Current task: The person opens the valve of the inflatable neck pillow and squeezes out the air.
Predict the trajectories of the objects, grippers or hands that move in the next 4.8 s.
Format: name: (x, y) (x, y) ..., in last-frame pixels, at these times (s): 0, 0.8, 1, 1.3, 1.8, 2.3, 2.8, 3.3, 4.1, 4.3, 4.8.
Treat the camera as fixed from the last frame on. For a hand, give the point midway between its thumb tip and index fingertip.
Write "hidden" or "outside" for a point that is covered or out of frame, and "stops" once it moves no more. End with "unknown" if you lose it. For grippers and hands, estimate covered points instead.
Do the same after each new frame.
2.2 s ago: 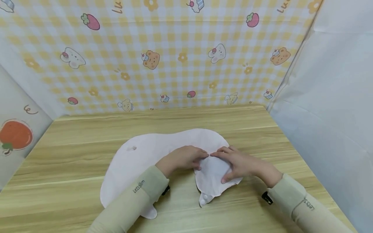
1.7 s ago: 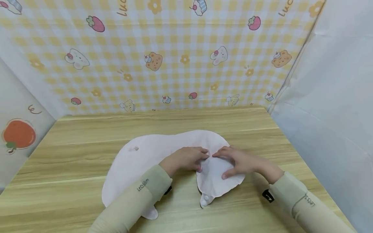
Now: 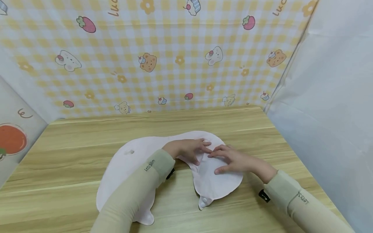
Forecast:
right hand: (210, 166) (208, 164) (209, 164) (209, 165) (205, 156) (207, 156) (202, 155) (203, 153) stops

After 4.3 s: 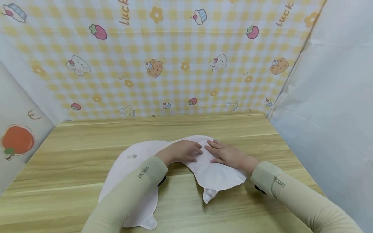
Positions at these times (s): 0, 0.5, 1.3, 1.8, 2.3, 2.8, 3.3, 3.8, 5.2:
left hand: (197, 158) (191, 159) (175, 158) (168, 160) (168, 160) (168, 161) (167, 161) (159, 162) (181, 150)

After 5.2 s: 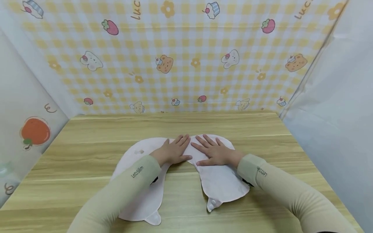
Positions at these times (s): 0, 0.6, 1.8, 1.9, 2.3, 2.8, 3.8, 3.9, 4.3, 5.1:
left hand: (189, 148) (181, 150) (164, 156) (162, 157) (156, 159) (145, 159) (128, 161) (126, 161) (140, 149) (159, 153)

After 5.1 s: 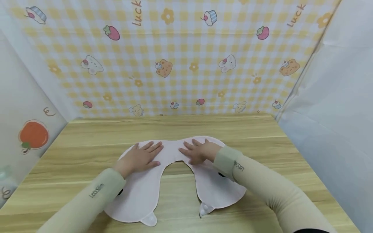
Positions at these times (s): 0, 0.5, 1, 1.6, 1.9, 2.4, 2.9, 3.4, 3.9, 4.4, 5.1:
left hand: (158, 155) (138, 158) (120, 163) (139, 185) (115, 184) (154, 156) (159, 154) (142, 152) (111, 168) (122, 191) (128, 192)

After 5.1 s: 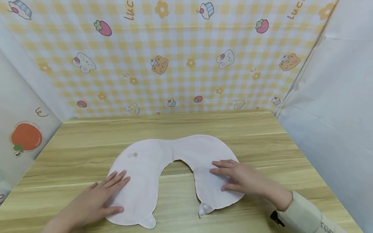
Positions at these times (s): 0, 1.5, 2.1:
pale pink inflatable neck pillow: (174, 150) (178, 142) hidden
left hand: (124, 194) (132, 181) unknown
right hand: (214, 182) (217, 169) unknown

